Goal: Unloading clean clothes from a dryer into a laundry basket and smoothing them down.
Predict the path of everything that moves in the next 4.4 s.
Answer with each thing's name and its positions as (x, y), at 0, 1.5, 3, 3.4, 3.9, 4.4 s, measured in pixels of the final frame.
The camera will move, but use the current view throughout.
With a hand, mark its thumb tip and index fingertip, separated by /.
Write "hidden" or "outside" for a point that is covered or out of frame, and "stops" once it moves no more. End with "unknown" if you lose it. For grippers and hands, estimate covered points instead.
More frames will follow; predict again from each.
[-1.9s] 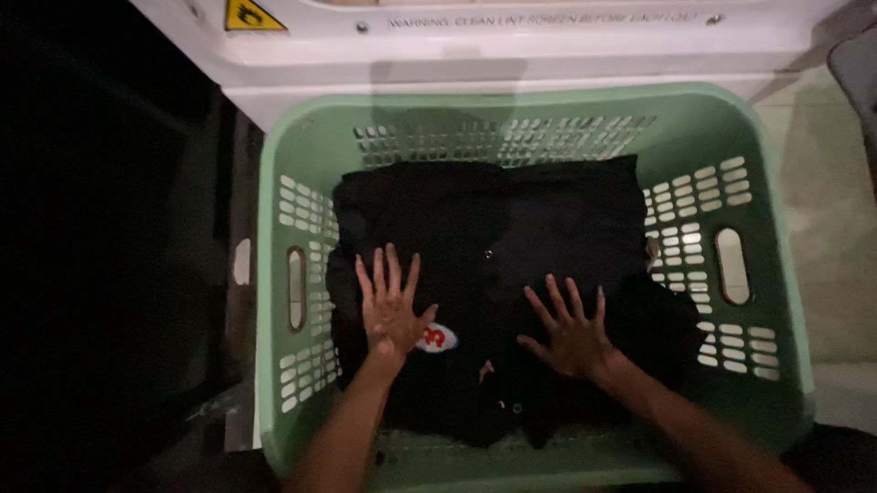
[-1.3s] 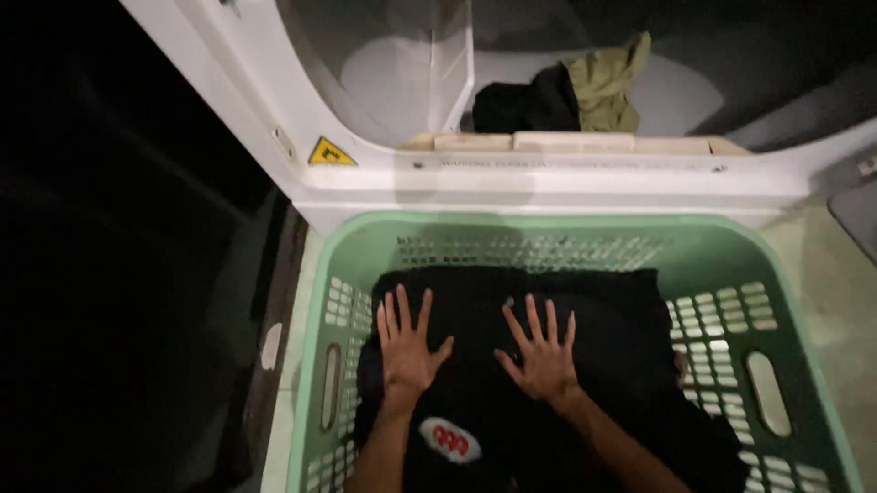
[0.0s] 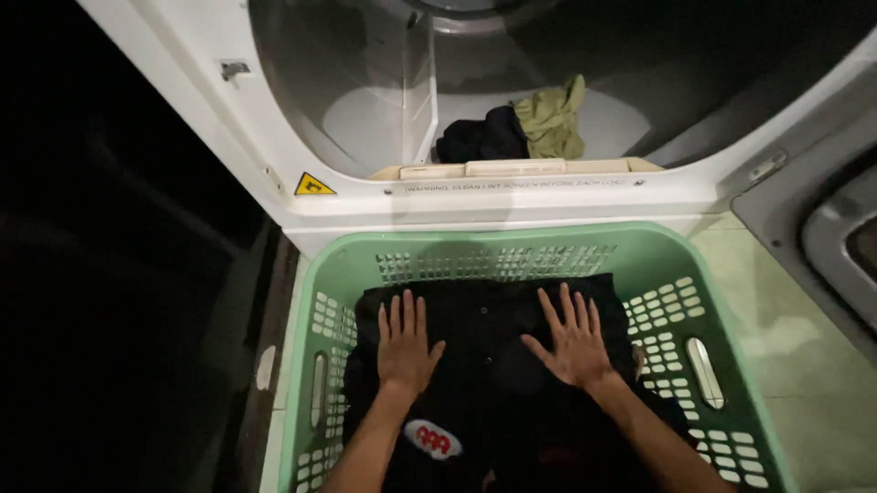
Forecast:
left hand: (445, 341)/(420, 301) (487, 400)/(462, 348) (491, 397)/(461, 346) (488, 396)/(458, 343) (487, 395)/(458, 342) (488, 389)/(457, 336)
right hand: (523, 339)/(541, 291) (529, 419)/(535, 350) (530, 416)/(537, 346) (530, 415)/(537, 344) (533, 410)/(540, 340) (537, 403)/(544, 334)

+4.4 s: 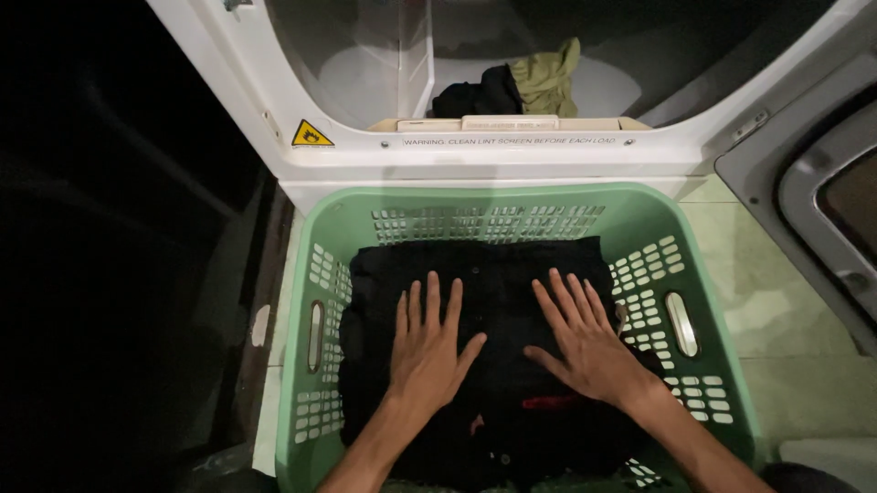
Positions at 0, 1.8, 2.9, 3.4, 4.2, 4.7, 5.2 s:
olive green T-shirt: (545, 82) (513, 48) (521, 57) (536, 42) (531, 56) (531, 35) (533, 90)
left hand: (483, 337)/(453, 285) (503, 79)/(481, 49) (503, 82)/(476, 41) (517, 70)/(516, 11) (529, 85)/(512, 22) (523, 67)/outside (534, 135)/(533, 52)
right hand: (530, 350)/(540, 284) (524, 83)/outside (525, 68)/(516, 44) (521, 61)/(545, 7) (539, 65)/(531, 21) (558, 53)/outside (551, 129)/(551, 23)

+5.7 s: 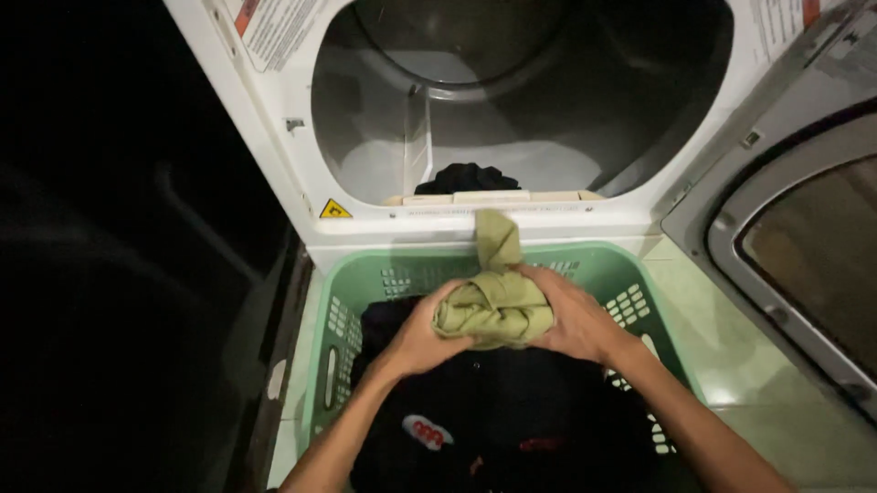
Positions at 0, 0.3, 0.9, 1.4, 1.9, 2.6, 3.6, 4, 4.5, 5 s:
olive green T-shirt: (495, 304) (501, 371) (498, 389) (513, 371) (506, 384) (504, 386) (510, 396) (492, 411) (494, 414) (483, 344)
left hand: (477, 338)/(475, 279) (478, 390)/(476, 342) (488, 395)/(489, 358) (505, 392)/(478, 336) (455, 365)/(451, 347) (506, 409)/(492, 387) (469, 390)/(462, 366) (445, 448)/(446, 420) (437, 443)/(431, 391) (408, 382)/(423, 338)
right hand: (521, 342)/(517, 262) (523, 399)/(517, 328) (514, 408)/(511, 370) (546, 365)/(547, 386) (570, 347)/(553, 351) (557, 344)/(539, 344) (553, 400)/(551, 356) (577, 437)/(563, 406) (556, 438)/(549, 404) (586, 389)/(568, 329)

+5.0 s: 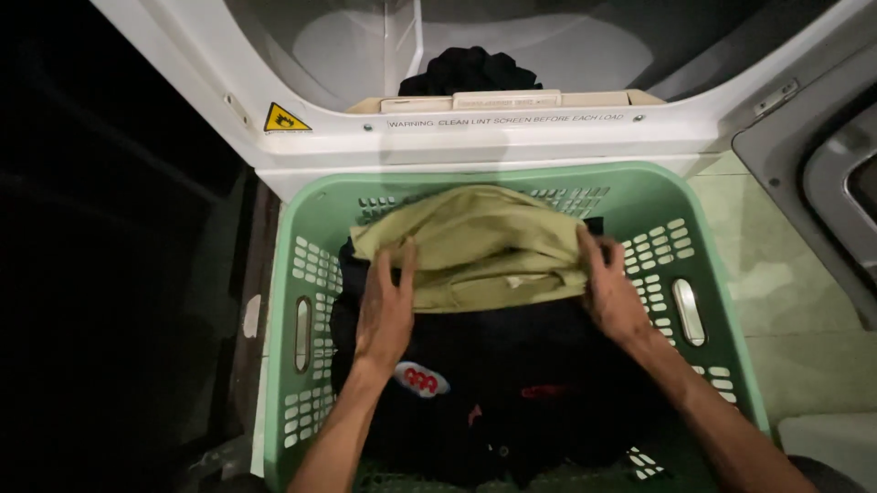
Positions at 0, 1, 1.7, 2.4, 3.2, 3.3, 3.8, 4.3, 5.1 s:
olive green T-shirt: (480, 249) (475, 290) (460, 312) (465, 322) (470, 316) (471, 314) (462, 316) (469, 320) (480, 324)
left hand: (391, 291)/(408, 244) (386, 363)/(402, 341) (396, 430)/(400, 398) (427, 421)/(419, 376) (449, 427)/(434, 374) (450, 428)/(434, 378) (438, 373)/(424, 331) (399, 282)/(371, 259) (382, 276)/(378, 238)
right hand: (589, 298)/(579, 234) (579, 359)/(549, 326) (607, 441)/(546, 383) (551, 432)/(532, 383) (515, 444)/(491, 385) (515, 444)/(492, 382) (506, 398)/(493, 332) (532, 292)/(538, 252) (553, 258)/(567, 246)

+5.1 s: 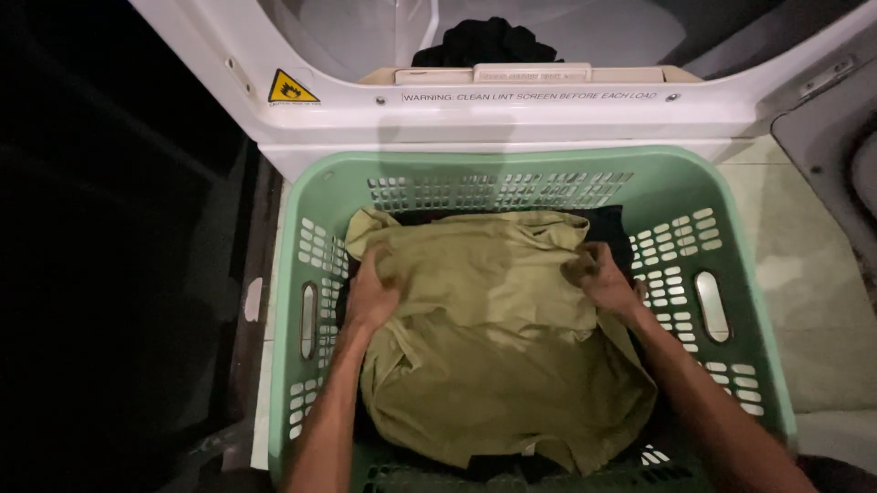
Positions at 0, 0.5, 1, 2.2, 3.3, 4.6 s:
left hand: (391, 283)/(387, 243) (370, 226)/(375, 222) (386, 225)/(380, 211) (428, 250)/(394, 217) (475, 253)/(468, 217) (430, 250)/(415, 217)
right hand: (569, 265)/(583, 251) (641, 210)/(640, 204) (606, 215)/(608, 207) (540, 246)/(569, 210) (503, 255)/(521, 213) (505, 255)/(516, 217)

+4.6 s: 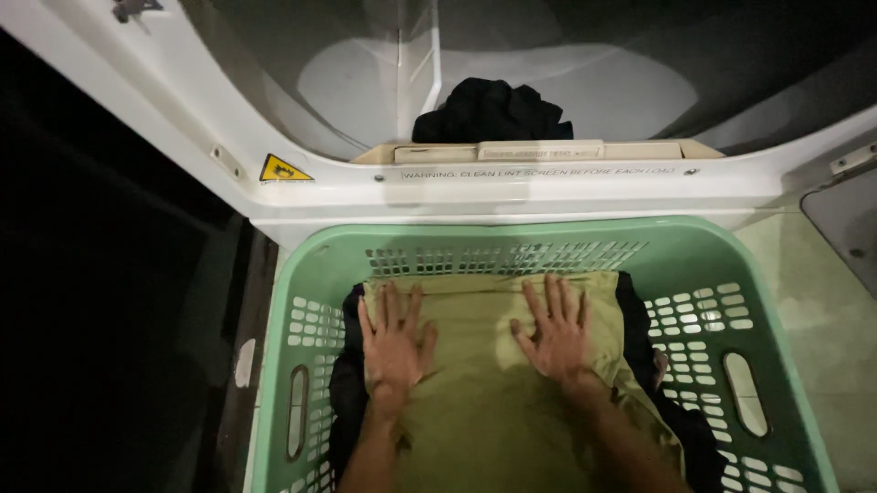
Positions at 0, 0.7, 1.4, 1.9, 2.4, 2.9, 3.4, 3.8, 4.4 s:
left hand: (432, 318)/(416, 282) (430, 326)/(392, 284) (430, 336)/(391, 296) (438, 376)/(411, 333) (422, 413)/(400, 369) (424, 442)/(398, 392) outside/(422, 443) outside/(419, 479) outside
right hand: (511, 320)/(523, 280) (531, 323)/(558, 280) (539, 330)/(570, 283) (550, 365)/(563, 322) (562, 404)/(580, 354) (565, 436)/(579, 381) (557, 491)/(558, 434) outside/(556, 464) outside

